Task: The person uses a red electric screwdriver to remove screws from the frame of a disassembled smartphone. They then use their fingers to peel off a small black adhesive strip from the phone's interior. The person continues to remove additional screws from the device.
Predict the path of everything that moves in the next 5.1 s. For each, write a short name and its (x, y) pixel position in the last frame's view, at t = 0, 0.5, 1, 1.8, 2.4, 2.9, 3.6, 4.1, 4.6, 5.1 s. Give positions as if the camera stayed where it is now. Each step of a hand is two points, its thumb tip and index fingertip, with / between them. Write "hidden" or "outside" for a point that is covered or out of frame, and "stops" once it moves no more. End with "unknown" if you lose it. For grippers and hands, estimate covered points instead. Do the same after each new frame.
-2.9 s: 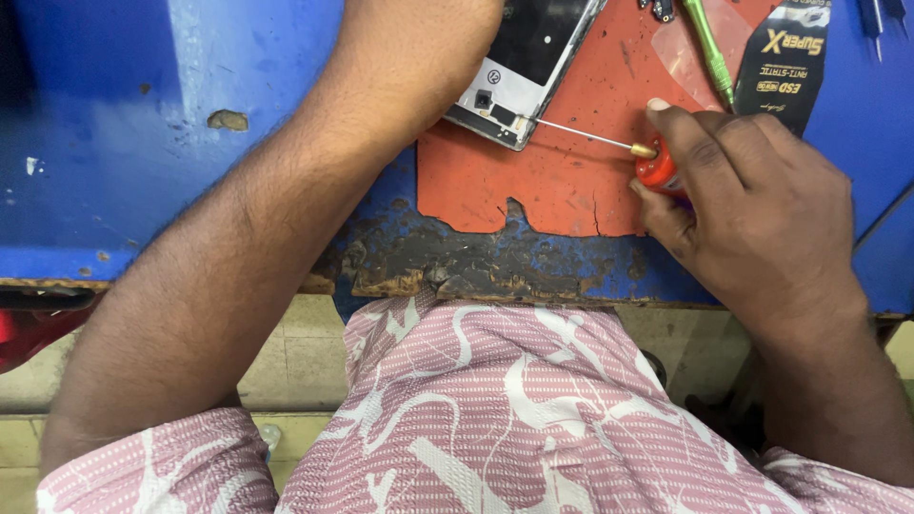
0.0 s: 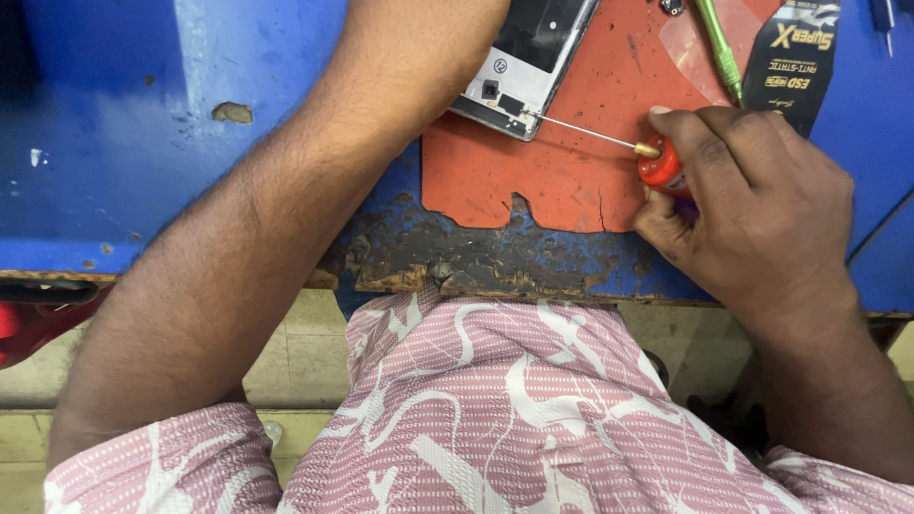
red electric screwdriver: (664, 166) (663, 170) (687, 165) (682, 158) (682, 156) (676, 159) (672, 160) (672, 162) (673, 164) (720, 180)
right hand: (655, 181)/(664, 116) (659, 181)/(660, 120) (664, 172)/(690, 118) (672, 170)/(686, 111) (672, 170)/(686, 110) (660, 171)/(675, 112) (660, 172)/(672, 114) (659, 176)/(668, 112) (659, 177)/(669, 110) (684, 186)/(707, 124)

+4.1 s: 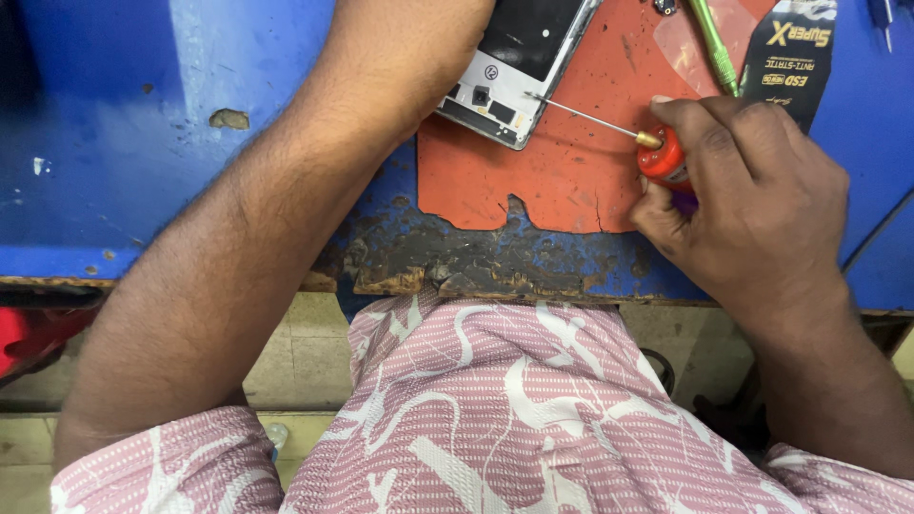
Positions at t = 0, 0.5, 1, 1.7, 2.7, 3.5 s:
red electric screwdriver: (667, 160) (667, 161) (714, 176) (733, 262) (590, 355) (679, 260)
smartphone frame: (524, 44) (524, 43) (527, 53) (545, 108) (570, 106) (570, 106)
left hand: outside/(482, 12) outside/(478, 5) (530, 3)/(511, 5) (533, 99)/(568, 58) (418, 320)/(403, 332) (335, 138)/(303, 125)
right hand: (655, 174)/(661, 109) (654, 175)/(662, 107) (680, 184)/(702, 121) (686, 282)/(699, 208) (568, 386)/(549, 311) (635, 274)/(663, 200)

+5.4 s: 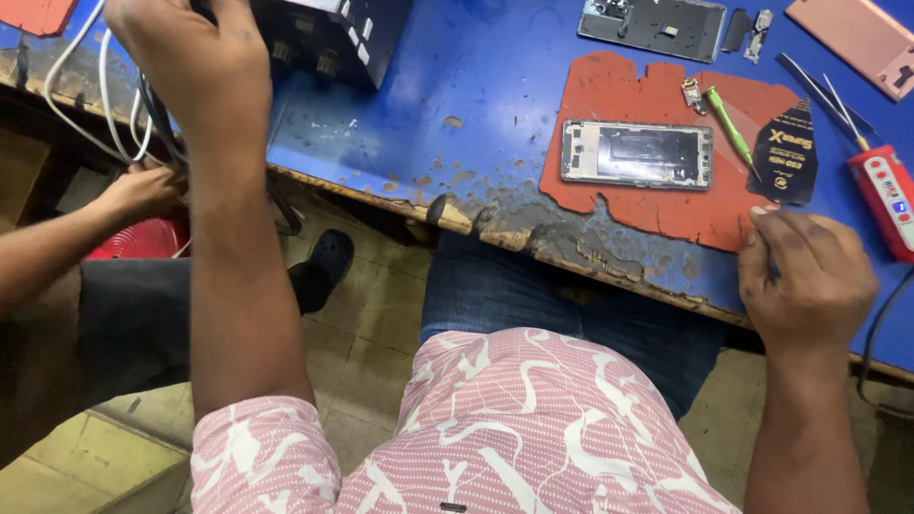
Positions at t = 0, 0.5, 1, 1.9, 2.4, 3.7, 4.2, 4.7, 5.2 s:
smartphone frame: (636, 156) (636, 156) (636, 156) (636, 156) (636, 156) (644, 162) (699, 155) stops
right hand: (766, 231)/(766, 226) (767, 234)/(767, 227) (772, 232)/(775, 230) (768, 227)/(763, 223) (663, 204)/(664, 170) (662, 127)/(662, 112) (626, 118)/(631, 104) (626, 122)/(629, 105) (621, 130)/(625, 113)

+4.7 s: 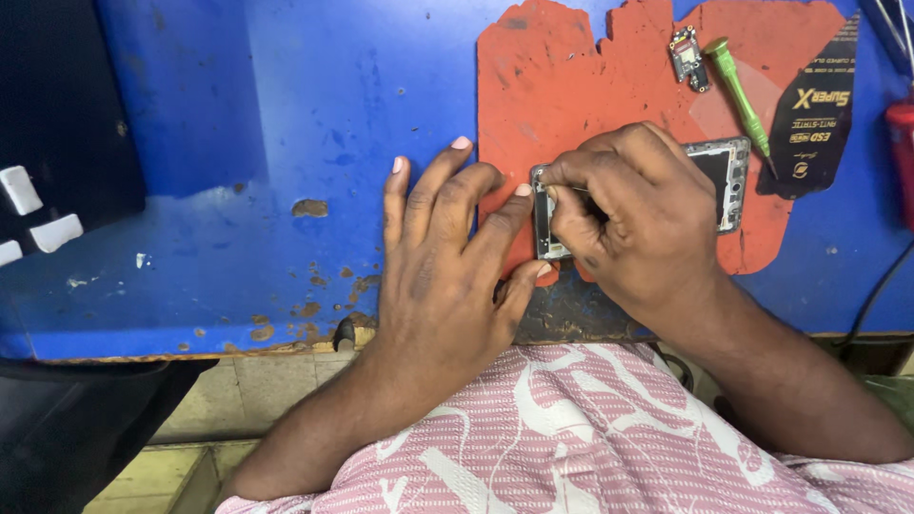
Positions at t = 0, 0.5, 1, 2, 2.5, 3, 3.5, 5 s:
smartphone frame: (685, 186) (684, 186) (681, 185) (685, 186) (666, 182) (644, 187) (637, 186) (628, 195)
left hand: (545, 272)/(520, 196) (547, 271)/(522, 200) (545, 270)/(514, 178) (537, 270)/(513, 183) (531, 269)/(515, 183) (528, 268)/(512, 184) (528, 270)/(514, 178) (495, 262)/(507, 184)
right hand: (562, 189)/(561, 171) (556, 196)/(557, 180) (558, 205)/(559, 187) (552, 181)/(558, 174) (553, 209)/(553, 198) (548, 228)/(553, 216) (545, 239)/(549, 229) (554, 261)/(549, 251)

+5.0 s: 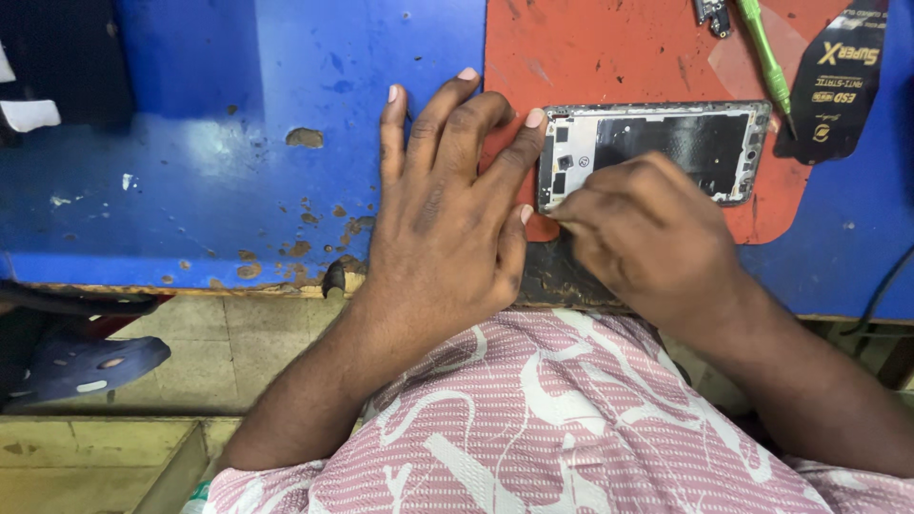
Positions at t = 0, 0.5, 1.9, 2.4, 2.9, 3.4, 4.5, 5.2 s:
smartphone frame: (654, 151) (647, 149) (669, 137) (664, 144) (658, 143) (658, 144) (652, 150) (633, 155)
small thin metal blade: (547, 214) hidden (560, 189) (551, 203) hidden hidden (701, 161) (795, 173)
left hand: (511, 212)/(531, 123) (553, 217)/(531, 121) (524, 210)/(543, 114) (520, 197)/(541, 115) (522, 195)/(543, 106) (524, 191)/(542, 106) (534, 196)/(546, 94) (573, 237)/(578, 142)
right hand: (574, 213)/(572, 200) (593, 118)/(601, 107) (569, 182)/(579, 169) (565, 202)/(571, 192) (574, 215)/(567, 198) (570, 212)/(565, 193) (710, 172)/(728, 158) (815, 170)/(830, 160)

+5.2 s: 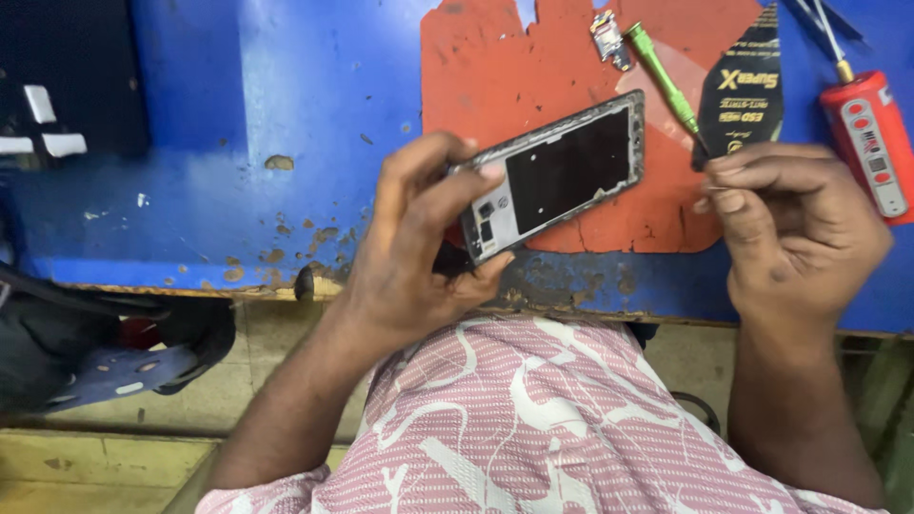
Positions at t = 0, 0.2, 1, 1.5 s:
smartphone frame: (551, 177) (549, 178) (578, 199) (579, 196)
small thin metal blade: (708, 188) (643, 208) (670, 131) (663, 111)
left hand: (517, 251)/(491, 167) (490, 252)/(462, 172) (549, 246)/(554, 175) (546, 249)/(557, 176)
right hand: (723, 184)/(736, 175) (665, 200)/(663, 193) (682, 145)/(689, 138) (675, 124)/(682, 120)

